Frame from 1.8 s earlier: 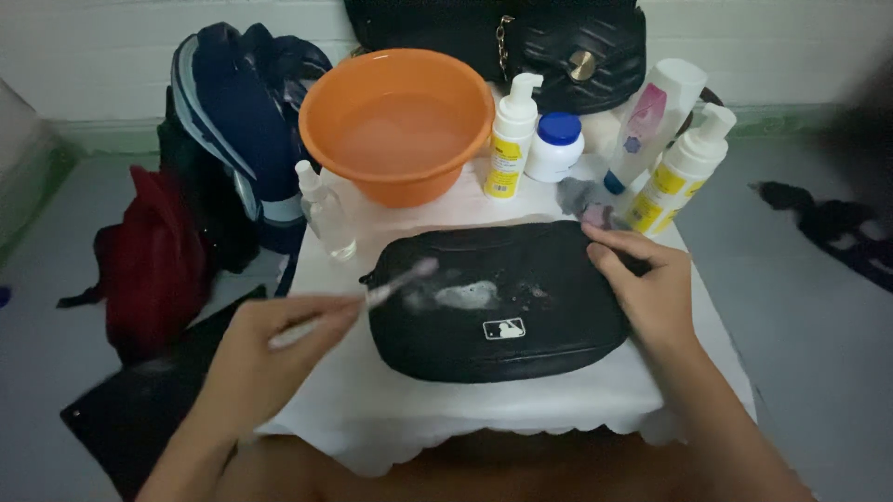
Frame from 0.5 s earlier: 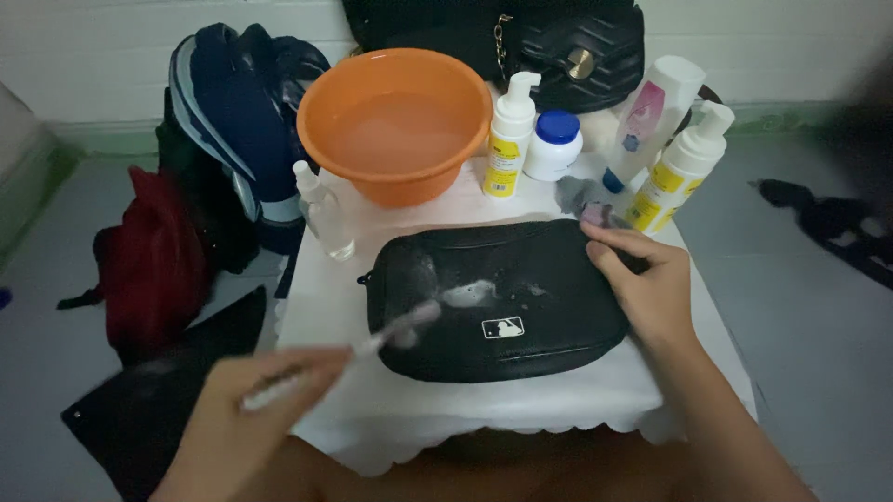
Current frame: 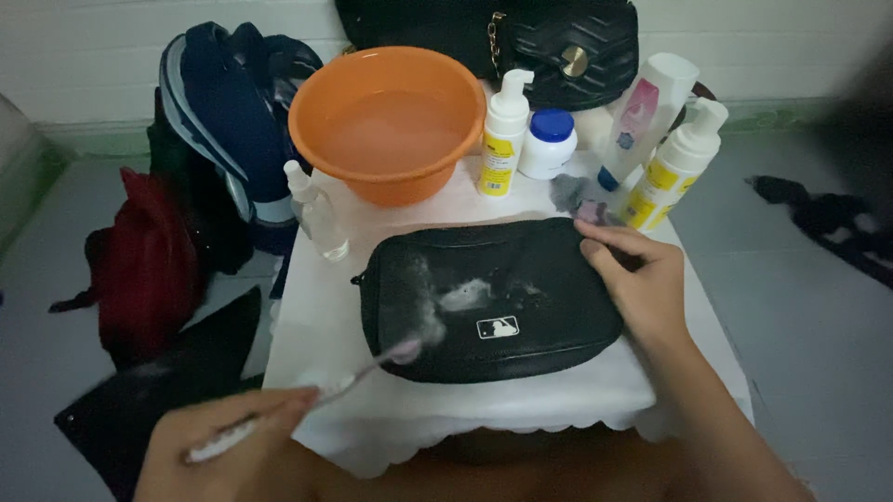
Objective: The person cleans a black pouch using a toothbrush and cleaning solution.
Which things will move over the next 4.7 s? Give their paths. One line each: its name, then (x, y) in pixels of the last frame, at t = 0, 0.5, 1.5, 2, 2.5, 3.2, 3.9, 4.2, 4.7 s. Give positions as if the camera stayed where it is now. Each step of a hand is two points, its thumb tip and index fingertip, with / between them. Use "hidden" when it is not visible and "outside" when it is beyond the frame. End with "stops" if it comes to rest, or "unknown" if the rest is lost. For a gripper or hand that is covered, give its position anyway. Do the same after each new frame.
white and purple toothbrush: (313, 402) (395, 403) (455, 366) (448, 409) (425, 392) (414, 376) (463, 381) (474, 395) (514, 383)
left hand: (304, 421)/(320, 403) (368, 440)/(381, 419) (437, 392)/(438, 380) (433, 446)/(436, 427) (402, 434)/(412, 423) (409, 419)/(404, 386) (466, 420)/(465, 389) (468, 413)/(469, 399) (497, 396)/(491, 403)
right hand: (585, 248)/(580, 223) (583, 250)/(580, 223) (588, 246)/(585, 221) (588, 247)/(584, 218) (590, 245)/(584, 216) (586, 247)/(582, 220) (598, 236)/(590, 214) stops

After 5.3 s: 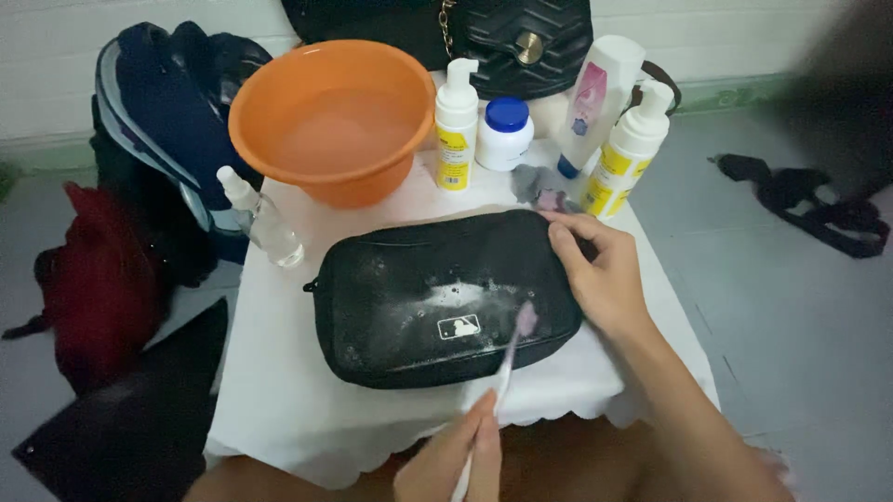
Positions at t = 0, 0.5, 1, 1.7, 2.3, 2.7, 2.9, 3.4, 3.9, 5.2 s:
white and purple toothbrush: (497, 399) (529, 378) (539, 410) (544, 387) (502, 370) (484, 364) (436, 396) (398, 337) (421, 345) (417, 332)
left hand: (491, 398)/(488, 405) (527, 409)/(524, 383) (527, 431)/(536, 407) (544, 414)/(541, 410) (510, 407)/(509, 373) (490, 398)/(487, 357) (437, 398)/(433, 412) (400, 360)/(398, 356) (419, 370)/(419, 355) (411, 350)/(411, 342)

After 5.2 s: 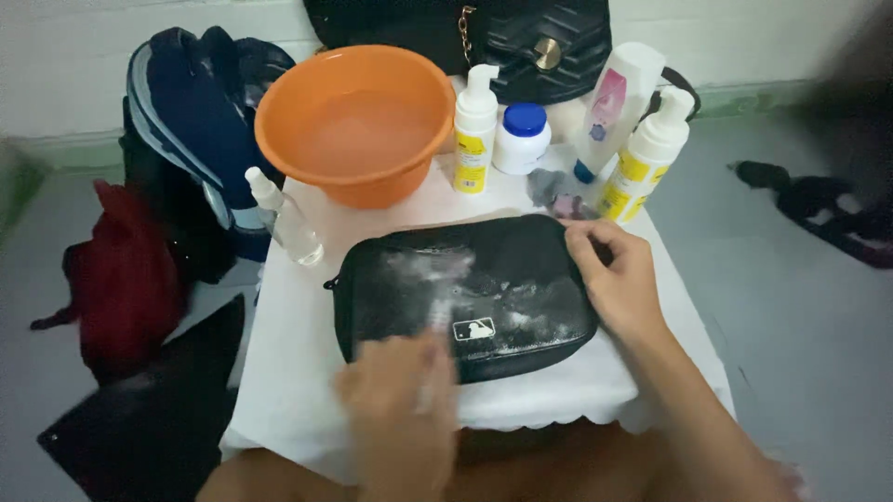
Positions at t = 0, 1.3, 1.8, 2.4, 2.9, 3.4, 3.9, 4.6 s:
white and purple toothbrush: (437, 332) (464, 364) (442, 304) (442, 311) (489, 278) (517, 270) (518, 251) (522, 281)
black pouch with white logo: (466, 300) (466, 299) (462, 272) (460, 261) stops
left hand: (430, 350)/(431, 342) (470, 388)/(468, 371) (439, 329)/(437, 315) (448, 338)/(447, 322) (491, 306)/(489, 295) (513, 290)/(510, 279) (517, 268)/(524, 267) (524, 309)/(522, 296)
right hand: (574, 236)/(562, 231) (573, 235)/(561, 226) (553, 219)/(556, 213) (565, 207)/(555, 210) (563, 206)/(552, 211) (568, 206)/(556, 213) (573, 203)/(557, 218) (574, 209)/(560, 204)

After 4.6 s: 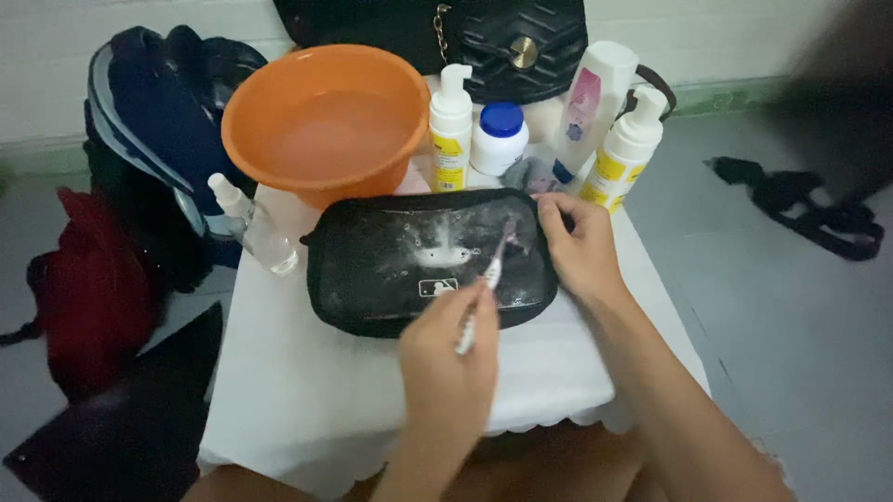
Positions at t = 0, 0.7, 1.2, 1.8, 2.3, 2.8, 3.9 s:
white and purple toothbrush: (488, 282) (467, 300) (441, 339) (326, 330) (293, 367) (284, 290) (291, 303)
left hand: (491, 309)/(489, 297) (468, 327)/(467, 310) (429, 367)/(425, 350) (307, 366)/(305, 350) (278, 386)/(286, 367) (268, 324)/(269, 303) (282, 328)/(284, 308)

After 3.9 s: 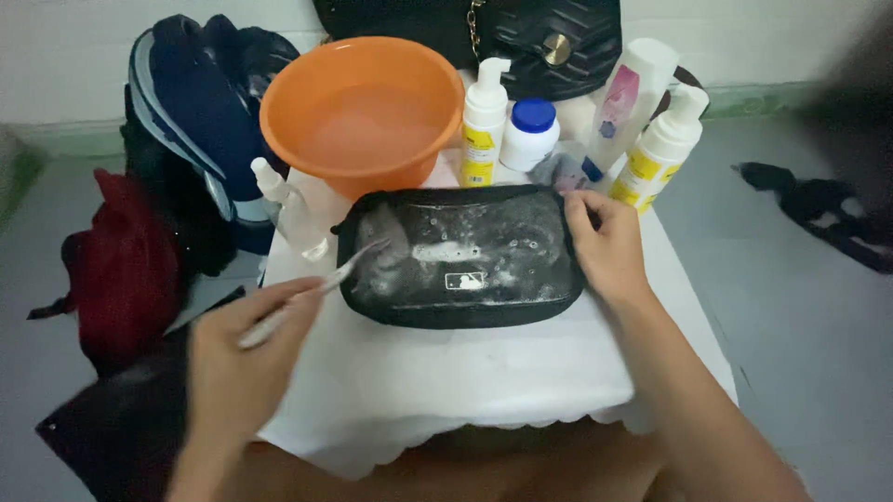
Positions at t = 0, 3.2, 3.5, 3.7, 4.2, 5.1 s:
white and purple toothbrush: (321, 289) (460, 344) (460, 344) (460, 344) (460, 344) (440, 330)

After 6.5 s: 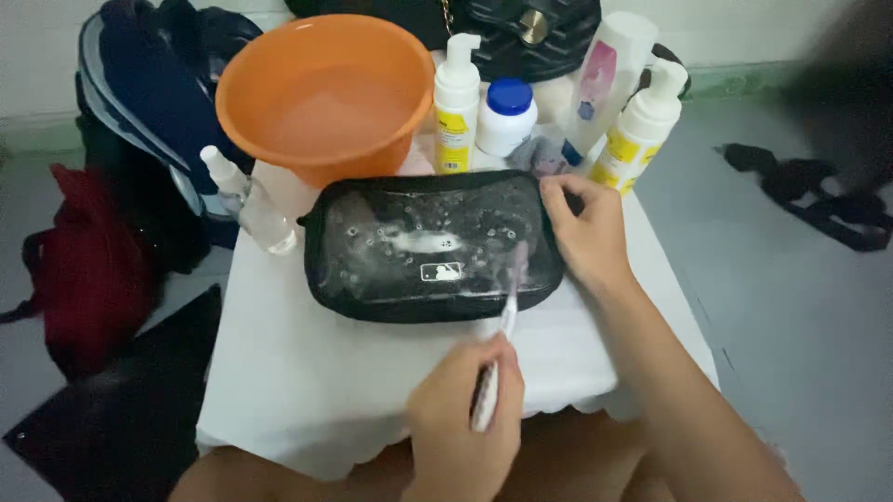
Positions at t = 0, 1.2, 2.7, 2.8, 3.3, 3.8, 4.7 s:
white and purple toothbrush: (504, 330) (359, 360) (394, 324) (400, 313) (369, 299) (411, 326) (415, 329)
left hand: (510, 362)/(506, 352) (357, 379)/(358, 392) (394, 341)/(392, 336) (393, 336)/(396, 331) (369, 325)/(368, 322) (405, 352)/(406, 346) (403, 363)/(404, 353)

